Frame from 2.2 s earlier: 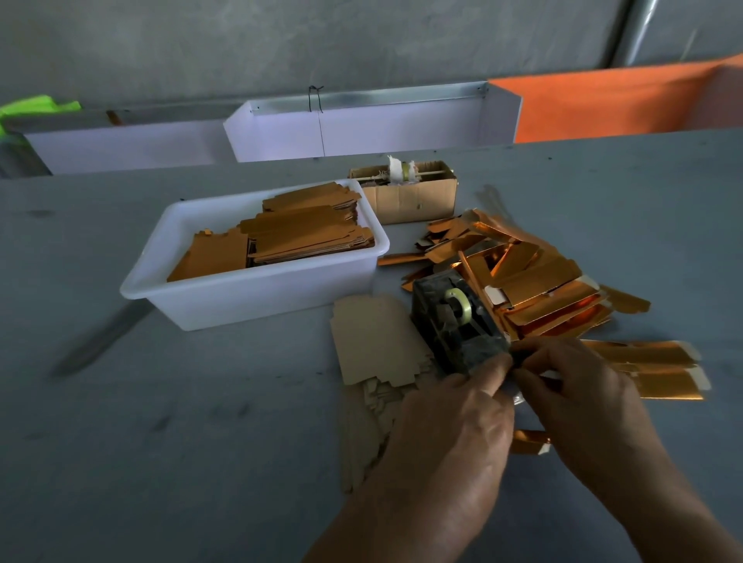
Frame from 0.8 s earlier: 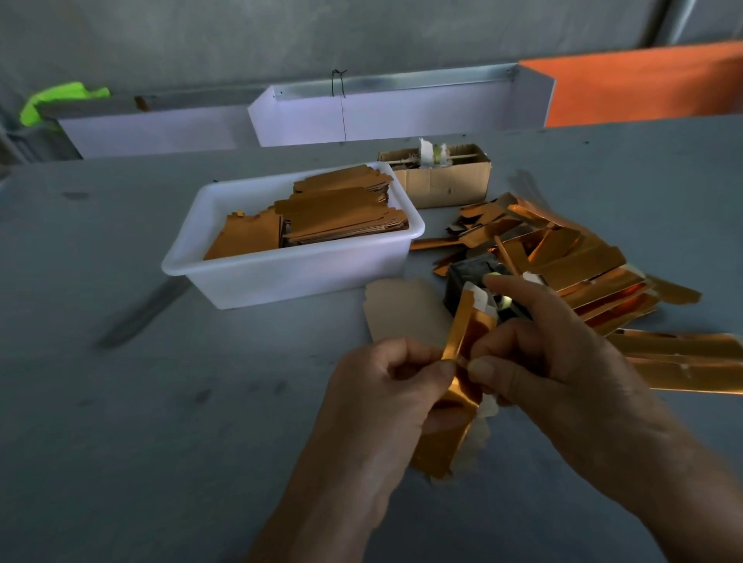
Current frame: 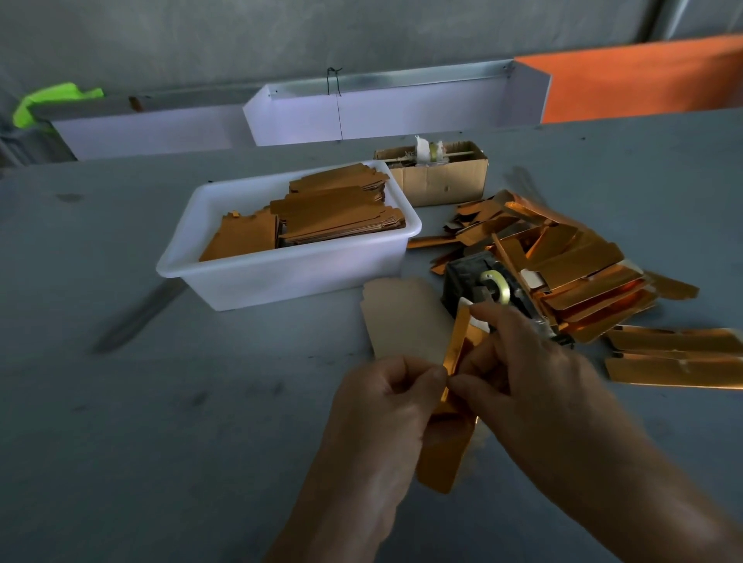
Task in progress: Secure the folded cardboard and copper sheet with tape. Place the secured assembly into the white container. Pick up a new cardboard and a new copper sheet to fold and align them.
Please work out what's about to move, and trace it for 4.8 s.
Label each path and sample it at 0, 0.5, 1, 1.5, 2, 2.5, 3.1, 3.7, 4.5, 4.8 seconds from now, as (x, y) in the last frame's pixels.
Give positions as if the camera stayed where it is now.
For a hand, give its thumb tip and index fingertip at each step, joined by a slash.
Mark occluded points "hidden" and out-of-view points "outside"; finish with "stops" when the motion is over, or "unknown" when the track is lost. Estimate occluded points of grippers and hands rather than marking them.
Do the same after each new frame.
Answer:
copper-foil cardboard box blank: (456, 397) (449, 385) (446, 375) (466, 366) (543, 263) (563, 287) stops
copper-foil cardboard box blank: (406, 320) (406, 320) (406, 320) (406, 320) (411, 322) (401, 305) (432, 348) (425, 339) (458, 423) (462, 416)
left hand: (441, 364)/(464, 386) (433, 358)/(449, 370) (427, 354)/(445, 365) (435, 354)/(451, 360) (413, 339)/(396, 352) (372, 335)/(393, 330) (433, 347)/(415, 358) (432, 360)/(455, 351) (452, 405)/(455, 392) (456, 401)/(457, 397)
right hand: (445, 367)/(454, 294) (434, 354)/(446, 302) (430, 356)/(467, 300) (467, 339)/(448, 329) (554, 252)/(557, 248) (480, 271)/(474, 267) (448, 345)/(442, 352) (415, 380)/(430, 316) (458, 362)/(437, 359) (461, 374)/(440, 352)

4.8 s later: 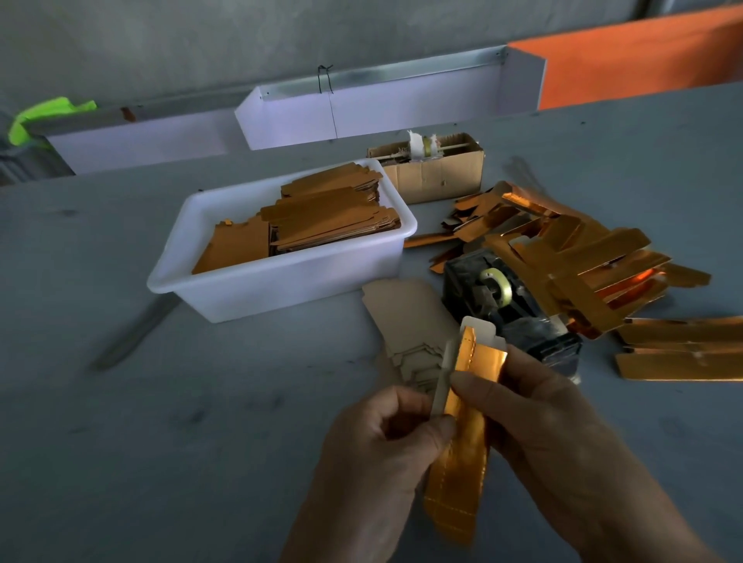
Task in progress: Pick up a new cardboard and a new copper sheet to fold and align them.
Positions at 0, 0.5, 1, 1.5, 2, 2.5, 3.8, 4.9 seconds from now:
copper-foil cardboard box blank: (464, 430) (457, 431) (457, 426) (461, 432) (410, 407) (396, 403) (403, 394) (442, 403)
left hand: (459, 411)/(459, 407) (451, 397)/(453, 406) (450, 402)/(451, 397) (417, 371)/(421, 384) (391, 390)/(386, 378) (394, 390)/(396, 364) (403, 389)/(411, 376) (417, 404)/(433, 372)
right hand: (462, 384)/(439, 360) (458, 393)/(445, 355) (454, 390)/(434, 361) (457, 372)/(453, 330) (475, 353)/(476, 319) (419, 377)/(423, 377) (422, 392)/(428, 364) (441, 392)/(428, 349)

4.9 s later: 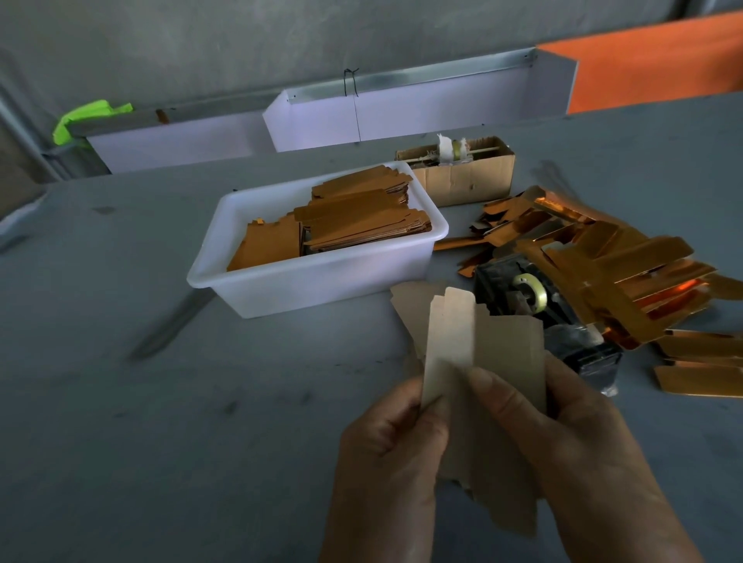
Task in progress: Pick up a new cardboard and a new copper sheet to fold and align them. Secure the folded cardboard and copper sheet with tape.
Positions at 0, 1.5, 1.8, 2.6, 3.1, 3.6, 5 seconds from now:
copper-foil cardboard box blank: (483, 406) (465, 450) (475, 457) (480, 447) (489, 411) (484, 439) (595, 440)
left hand: (454, 407)/(470, 376) (469, 427)/(491, 425) (486, 467)/(490, 445) (469, 432)/(472, 417) (457, 425)/(467, 446) (461, 441)/(471, 441) (547, 471)/(565, 459)
right hand: (484, 395)/(469, 352) (470, 397)/(439, 397) (467, 396)/(450, 401) (484, 396)/(460, 372) (491, 379)/(455, 385) (470, 402)/(456, 401) (573, 338)/(567, 346)

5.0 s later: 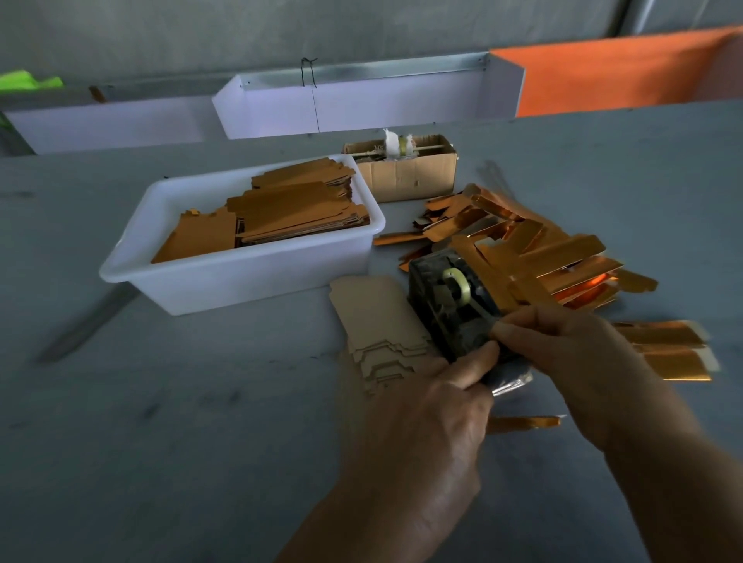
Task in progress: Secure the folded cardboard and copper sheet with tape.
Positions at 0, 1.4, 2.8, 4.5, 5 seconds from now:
copper-foil cardboard box blank: (505, 425) (425, 391) (424, 396) (433, 350) (527, 244)
left hand: (463, 457)/(476, 445) (430, 360)/(429, 371) (422, 373)/(443, 392) (395, 363)/(395, 373) (378, 330)/(341, 325)
right hand: (492, 329)/(486, 337) (520, 424)/(495, 380) (418, 387)/(437, 329) (455, 351)/(427, 311) unknown

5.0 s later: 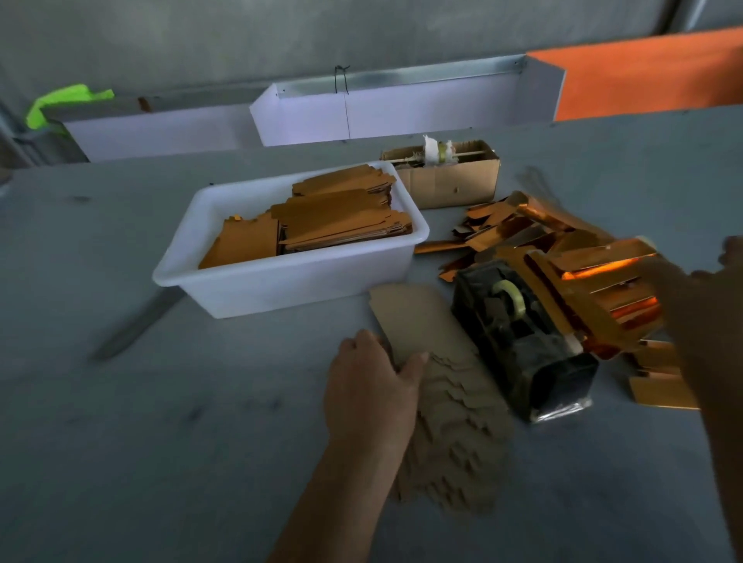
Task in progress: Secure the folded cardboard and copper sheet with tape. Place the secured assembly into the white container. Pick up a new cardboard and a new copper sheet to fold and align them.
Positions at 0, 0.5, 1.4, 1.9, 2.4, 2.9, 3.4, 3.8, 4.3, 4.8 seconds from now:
copper-foil cardboard box blank: (418, 322) (422, 323) (434, 368) (444, 329) (457, 338) (447, 351) (459, 380) (437, 362) (403, 390) (406, 392)
left hand: (422, 343)/(382, 335) (415, 319)/(404, 347) (399, 381)/(403, 396) (416, 326)/(418, 346) (421, 325)/(438, 331) (417, 326)/(426, 357) (417, 352)/(423, 380) (387, 341)/(354, 296) (439, 373)/(407, 336) (421, 365)/(419, 356)

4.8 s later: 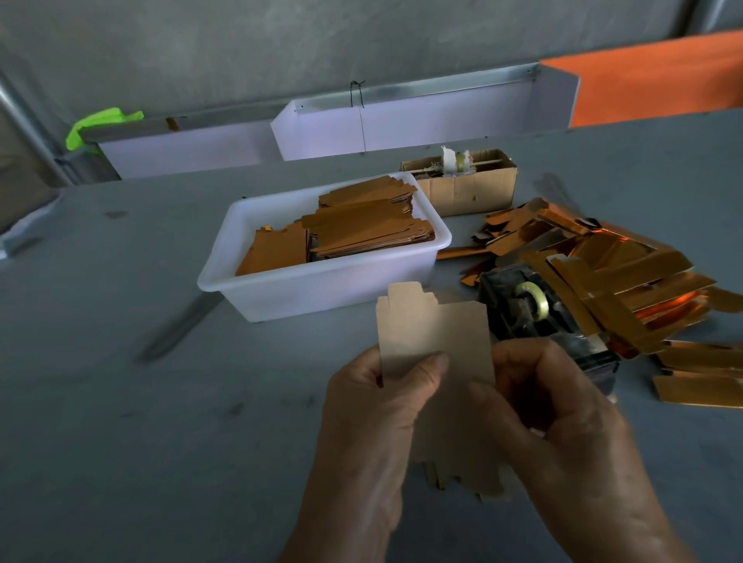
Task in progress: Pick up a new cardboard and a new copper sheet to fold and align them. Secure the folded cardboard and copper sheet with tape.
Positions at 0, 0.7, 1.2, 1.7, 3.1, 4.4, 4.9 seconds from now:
copper-foil cardboard box blank: (441, 381) (438, 395) (473, 430) (480, 405) (602, 446) (594, 439) (610, 435)
left hand: (452, 359)/(450, 351) (455, 380)/(474, 390) (479, 402)/(479, 385) (465, 427)/(464, 392) (553, 425)/(575, 423) (553, 418)/(577, 426) (588, 413)/(599, 419)
right hand: (461, 393)/(477, 371) (450, 387)/(446, 335) (490, 398)/(467, 384) (459, 392)/(454, 387) (569, 349)/(571, 356) (585, 370)/(586, 381) (632, 364)/(630, 373)

